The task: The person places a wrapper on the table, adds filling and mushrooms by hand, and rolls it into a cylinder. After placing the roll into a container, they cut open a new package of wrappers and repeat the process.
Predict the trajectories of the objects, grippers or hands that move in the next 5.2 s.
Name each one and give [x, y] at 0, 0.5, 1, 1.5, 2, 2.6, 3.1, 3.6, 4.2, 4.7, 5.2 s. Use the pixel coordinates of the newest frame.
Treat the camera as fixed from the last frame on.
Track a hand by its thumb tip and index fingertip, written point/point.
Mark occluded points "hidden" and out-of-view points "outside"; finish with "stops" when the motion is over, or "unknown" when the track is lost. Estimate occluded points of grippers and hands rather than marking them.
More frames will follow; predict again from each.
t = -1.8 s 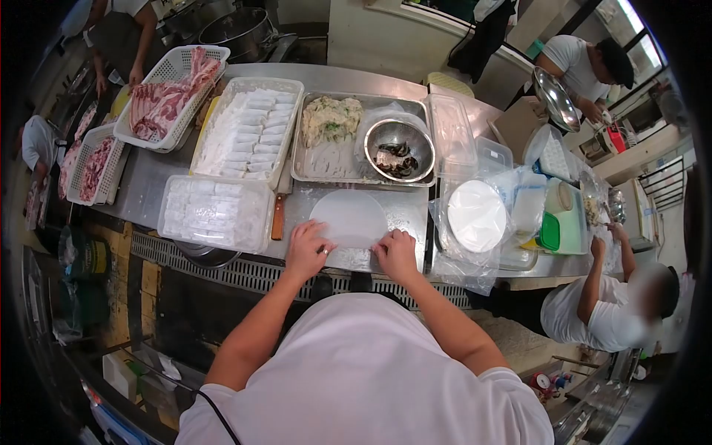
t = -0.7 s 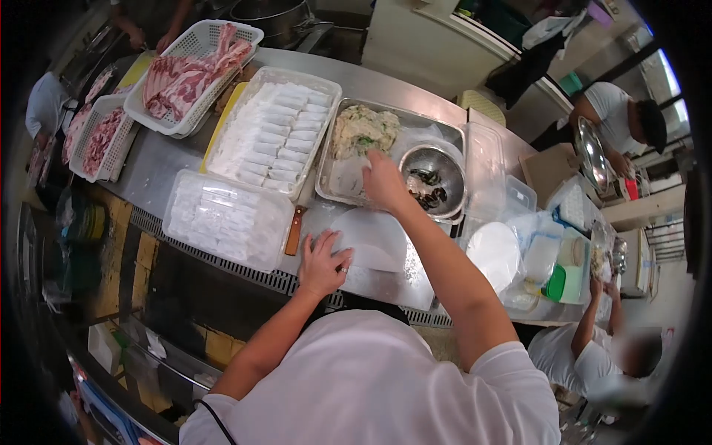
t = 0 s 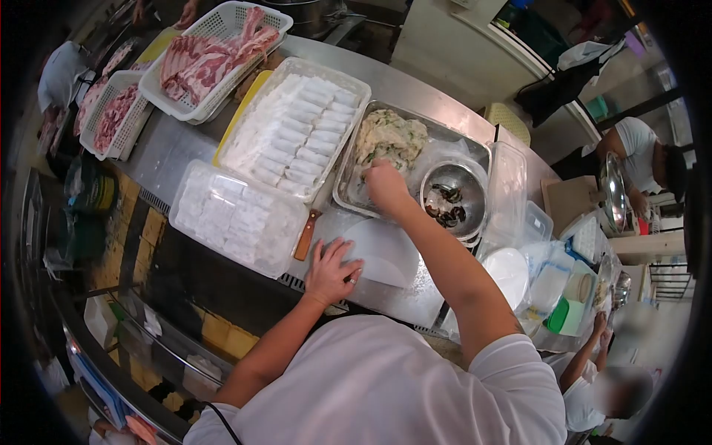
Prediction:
dollop of pale filling: hidden [375, 161] [367, 168] [351, 190] [346, 188] [375, 256] [374, 271] [374, 269] stops
right hand: [373, 178]/[370, 173] [373, 168]/[377, 161] [364, 179]/[364, 169] [349, 193]/[350, 187] [339, 191]/[344, 191] [372, 257]/[372, 257] [370, 281]/[368, 274] [381, 276]/[377, 272] [397, 278]/[393, 270] [380, 192]/[379, 176] [377, 170]/[375, 168]

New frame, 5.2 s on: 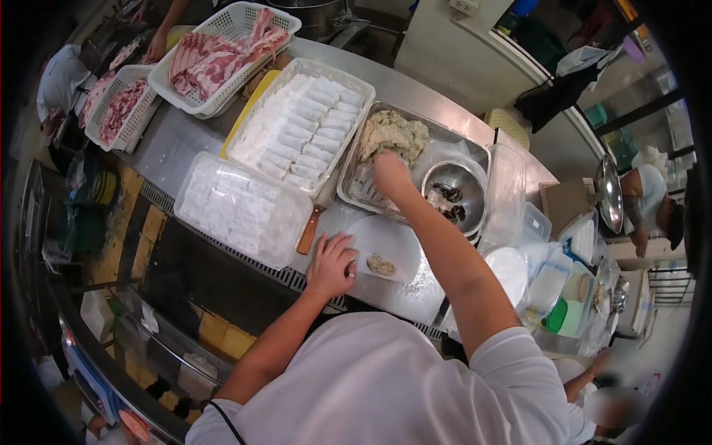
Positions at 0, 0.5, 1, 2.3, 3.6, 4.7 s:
small pinch of pale filling: [380, 157] [365, 184] [372, 263] hidden hidden hidden
dark mushroom piece: hidden hidden hidden [479, 214] [425, 241] [385, 270]
right hand: [380, 168]/[378, 166] [368, 189]/[362, 187] [379, 265]/[374, 260] [480, 219]/[477, 210] [429, 247]/[428, 237] [387, 278]/[389, 264]

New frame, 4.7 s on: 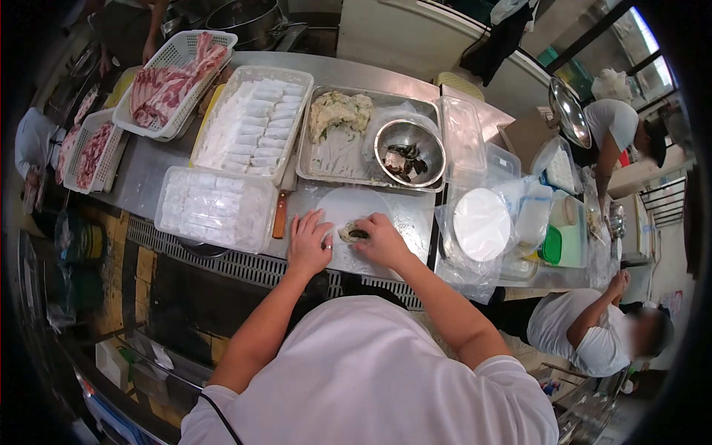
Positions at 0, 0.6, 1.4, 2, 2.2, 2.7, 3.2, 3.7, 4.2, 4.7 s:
round white wrapper: [353, 216] [357, 218] [350, 234] [358, 233] [359, 231] [360, 229] [360, 228] [361, 231] stops
left hand: [329, 237]/[329, 225] [324, 227]/[317, 214] [331, 258]/[327, 260] [357, 259]/[358, 251] [354, 262]/[360, 247] [355, 264]/[362, 240] [356, 265]/[361, 240] [356, 266]/[362, 240] [350, 265]/[352, 237] [349, 271]/[358, 238]
right hand: [362, 240]/[361, 227] [385, 230]/[388, 231] [374, 252]/[379, 255] [369, 250]/[372, 251] [370, 250]/[374, 246] [369, 251]/[372, 246] [370, 251]/[373, 246] [375, 249]/[378, 242] [367, 259]/[363, 253] [364, 264]/[359, 253]

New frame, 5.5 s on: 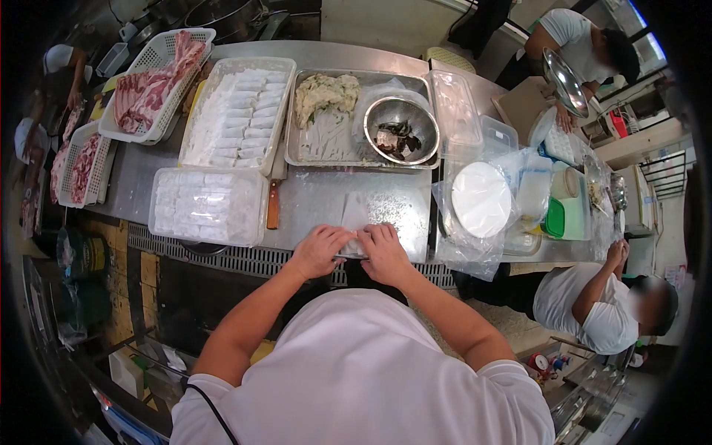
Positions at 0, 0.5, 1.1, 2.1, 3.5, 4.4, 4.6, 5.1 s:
round white wrapper: [354, 228] [356, 238] [356, 228] [361, 223] [363, 226] [354, 204] [349, 206] [246, 126]
left hand: [339, 260]/[354, 235] [348, 255]/[356, 244] [354, 236]/[355, 228] [355, 239]/[361, 222] [355, 238]/[360, 224] [350, 208]/[349, 190] [331, 211]/[323, 195] [328, 214]/[320, 199]
right hand: [366, 263]/[359, 234] [364, 257]/[362, 246] [364, 247]/[362, 234] [359, 192]/[369, 171] [401, 230]/[381, 211] [361, 220]/[359, 196] [356, 213]/[351, 193] [235, 138]/[234, 129]

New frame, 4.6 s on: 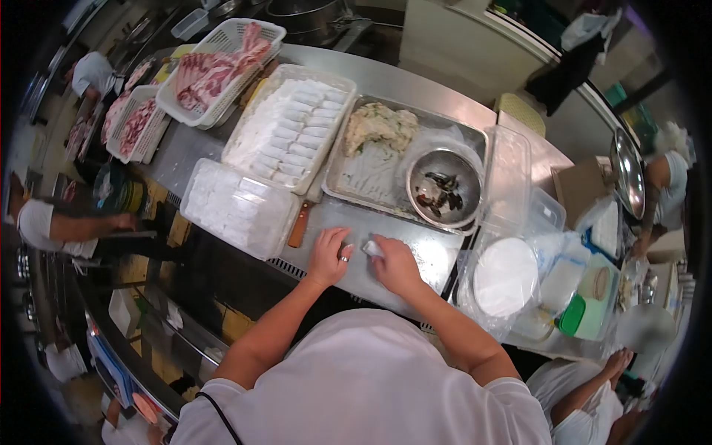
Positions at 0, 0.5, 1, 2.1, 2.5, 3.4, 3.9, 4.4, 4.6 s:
round white wrapper: [372, 248] [291, 145] [248, 152] [242, 159] stops
left hand: [351, 249]/[348, 231] [348, 251]/[345, 234] [341, 254]/[340, 239] [339, 257]/[342, 242] [342, 255]/[345, 243] [342, 257]/[346, 244] [344, 257]/[347, 244] [347, 258]/[350, 242] [359, 258]/[362, 244]
right hand: [375, 258]/[376, 237] [274, 155]/[277, 144] [243, 149]/[245, 145] [296, 143]/[289, 127] [302, 127]/[296, 116] [343, 130]/[331, 116] [333, 151]/[318, 146] [348, 237]/[345, 231] [394, 277]/[395, 270]

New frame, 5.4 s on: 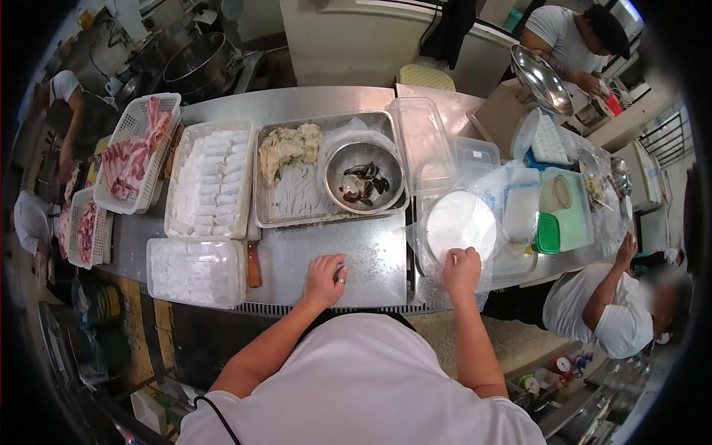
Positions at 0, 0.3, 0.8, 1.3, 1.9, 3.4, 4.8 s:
round white wrapper: [461, 226] [460, 227] [455, 227] [420, 248] [365, 257] [333, 259] [333, 255]
left hand: [343, 271]/[343, 257] [344, 270]/[343, 257] [344, 271]/[342, 256] [394, 270]/[412, 264] [331, 287]/[344, 280] [318, 284]/[316, 274] [318, 285]/[314, 274]
right hand: [452, 257]/[453, 254] [450, 256]/[458, 246] [443, 267]/[446, 262] [424, 287]/[428, 276] [379, 293]/[378, 286] [286, 211]/[283, 190] [336, 251]/[337, 255]

